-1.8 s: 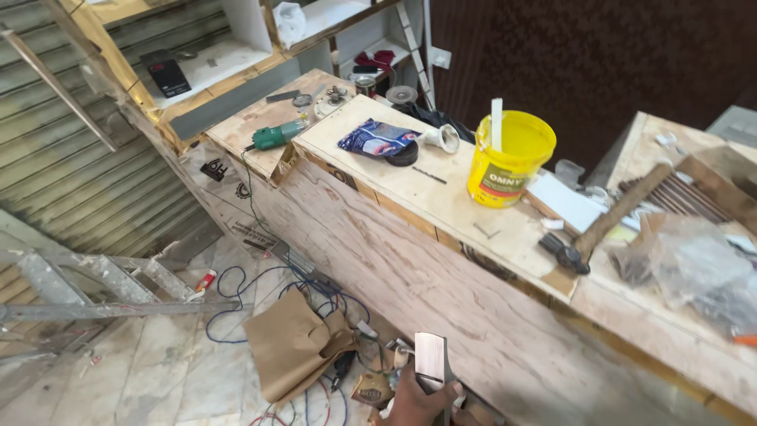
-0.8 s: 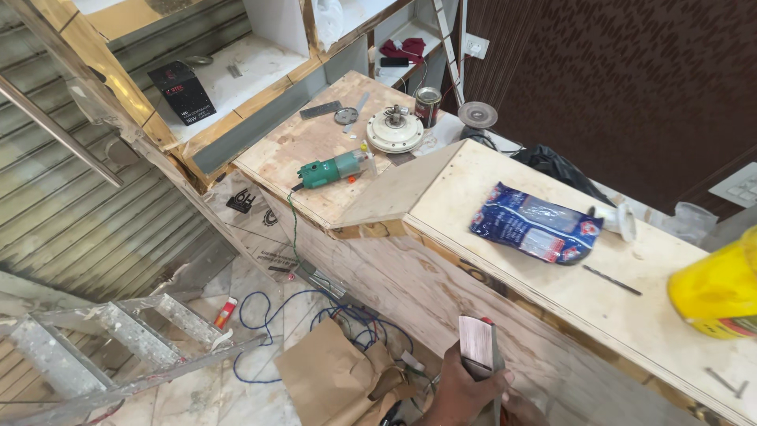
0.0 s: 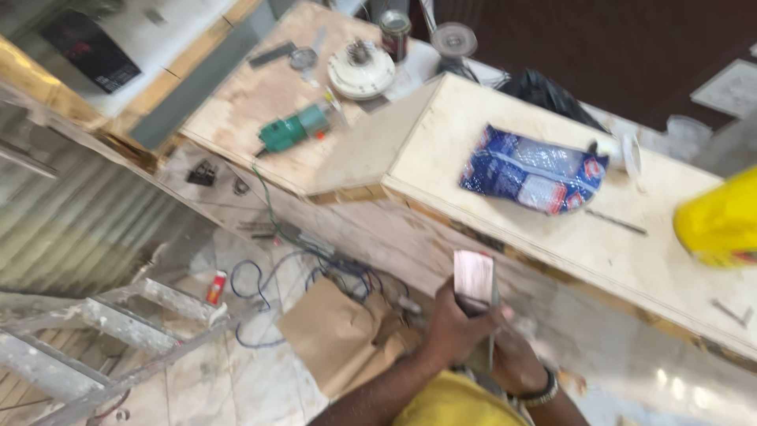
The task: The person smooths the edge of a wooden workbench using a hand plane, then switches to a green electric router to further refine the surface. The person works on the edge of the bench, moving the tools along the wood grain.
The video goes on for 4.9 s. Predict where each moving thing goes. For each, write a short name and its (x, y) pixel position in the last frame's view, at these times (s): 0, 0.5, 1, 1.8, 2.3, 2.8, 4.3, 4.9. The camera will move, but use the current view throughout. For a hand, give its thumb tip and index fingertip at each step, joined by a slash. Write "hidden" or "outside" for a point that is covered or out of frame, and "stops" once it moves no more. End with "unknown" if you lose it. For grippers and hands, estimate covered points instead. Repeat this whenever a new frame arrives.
left hand: (507, 310)/(489, 286) (524, 326)/(508, 286) (629, 400)/(601, 364) outside outside outside outside/(664, 418) outside
right hand: (499, 326)/(467, 305) (512, 339)/(482, 312) (587, 402)/(543, 363) outside outside/(573, 408) outside outside/(579, 403) outside

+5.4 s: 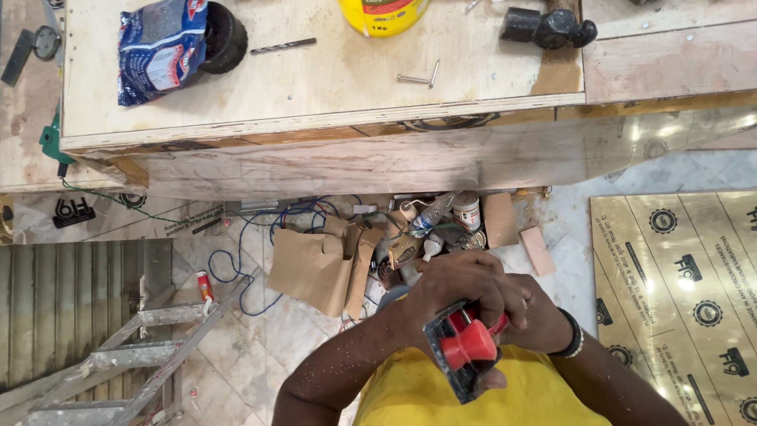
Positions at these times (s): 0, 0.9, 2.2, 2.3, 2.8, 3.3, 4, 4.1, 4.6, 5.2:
left hand: (504, 382)/(476, 323) (590, 389)/(594, 333) (506, 248)/(502, 249) (505, 250)/(504, 251) (492, 382)/(518, 326) (539, 270)/(534, 264) (538, 249)/(530, 253) (539, 249)/(530, 253) (543, 249)/(533, 253) (547, 249)/(534, 247)
right hand: (483, 345)/(476, 302) (555, 370)/(537, 346) (514, 272)/(482, 257) (513, 273)/(481, 256) (516, 352)/(487, 315) (543, 281)/(515, 260) (538, 271)/(502, 256) (538, 271)/(502, 258) (541, 271)/(500, 249) (544, 273)/(502, 242)

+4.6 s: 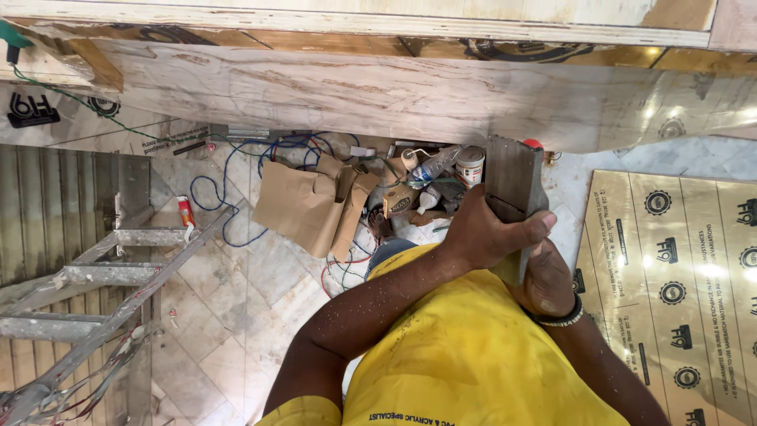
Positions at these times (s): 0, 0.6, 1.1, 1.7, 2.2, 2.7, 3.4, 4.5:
left hand: (550, 221)/(537, 224) (555, 221)/(540, 218) (549, 218)/(533, 214) (527, 200)/(524, 207) (526, 212)/(523, 214) (592, 242)/(581, 236) (562, 259)/(568, 264) (708, 330)/(723, 316)
right hand: (541, 244)/(501, 214) (544, 246)/(505, 207) (537, 236)/(502, 204) (527, 228)/(498, 202) (527, 230)/(492, 199) (590, 256)/(546, 227) (578, 287)/(538, 253) (693, 333)/(637, 293)

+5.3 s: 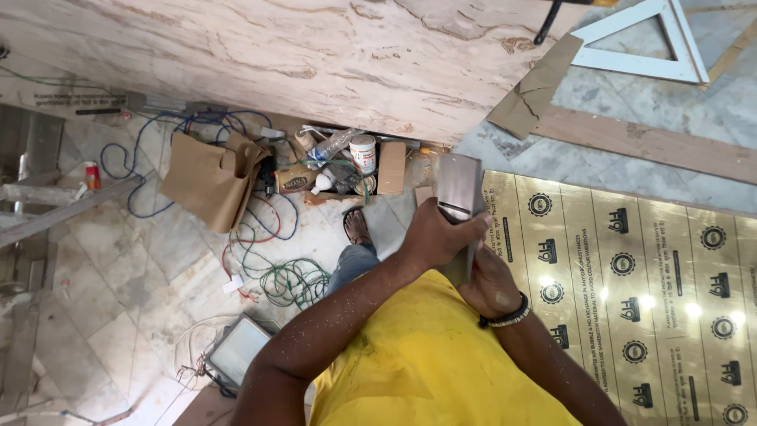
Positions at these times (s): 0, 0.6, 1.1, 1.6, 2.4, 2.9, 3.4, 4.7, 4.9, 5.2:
left hand: (486, 221)/(476, 230) (422, 186)/(429, 185) (458, 191)/(489, 149) (533, 153)/(554, 135) (512, 158)/(514, 134) (572, 46)/(581, 49) (626, 72)/(617, 4) (527, 148)/(532, 116) (534, 140)/(540, 110) (572, 109)/(571, 81)
right hand: (480, 242)/(454, 221) (433, 201)/(420, 184) (466, 206)/(464, 159) (537, 188)/(506, 159) (508, 205)/(508, 156) (593, 217)/(569, 189) (631, 215)/(602, 184) (640, 173)/(571, 148) (674, 135)/(601, 125) (732, 96)/(660, 92)

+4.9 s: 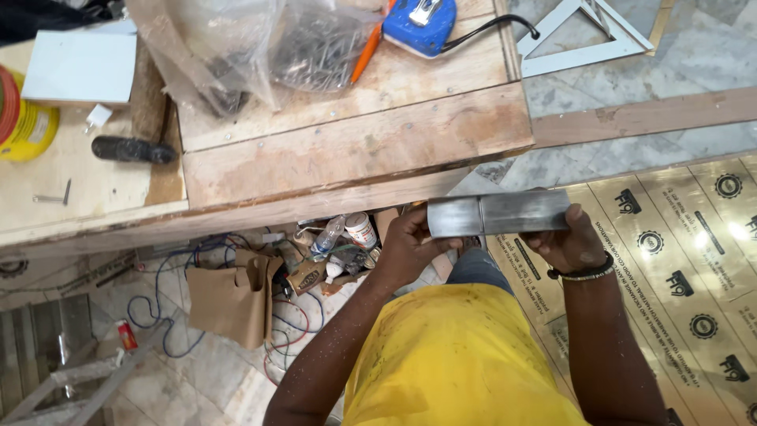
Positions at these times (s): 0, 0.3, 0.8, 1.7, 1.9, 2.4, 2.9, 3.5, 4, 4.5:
left hand: (457, 247)/(455, 216) (483, 208)/(476, 180) (489, 191)/(482, 180) (286, 232)/(279, 217) (318, 238)/(311, 208) (358, 232)/(374, 211) (382, 273)/(351, 201) (339, 175)/(332, 168) stops
right hand: (582, 213)/(521, 203) (618, 173)/(559, 170) (616, 148)/(571, 163) (372, 206)/(346, 216) (394, 249)/(375, 231) (418, 253)/(404, 250) (397, 291)/(366, 247) (364, 106)/(376, 48) (364, 103)/(380, 54) (360, 104)/(377, 56)

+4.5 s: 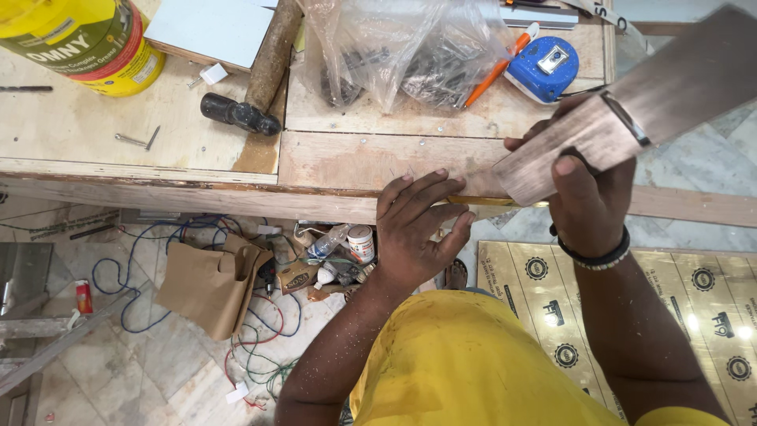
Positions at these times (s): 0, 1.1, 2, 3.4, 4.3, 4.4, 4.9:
left hand: (468, 214)/(462, 212) (480, 318)/(478, 266) (541, 255)/(552, 241) (351, 228)/(349, 218) (423, 251)/(424, 228) (398, 255)/(393, 220) (265, 257)/(311, 245)
right hand: (558, 164)/(561, 115) (565, 293)/(487, 293) (637, 259)/(626, 241) (404, 238)/(403, 233) (514, 282)/(487, 249) (482, 290)/(456, 253) (339, 354)/(339, 274)

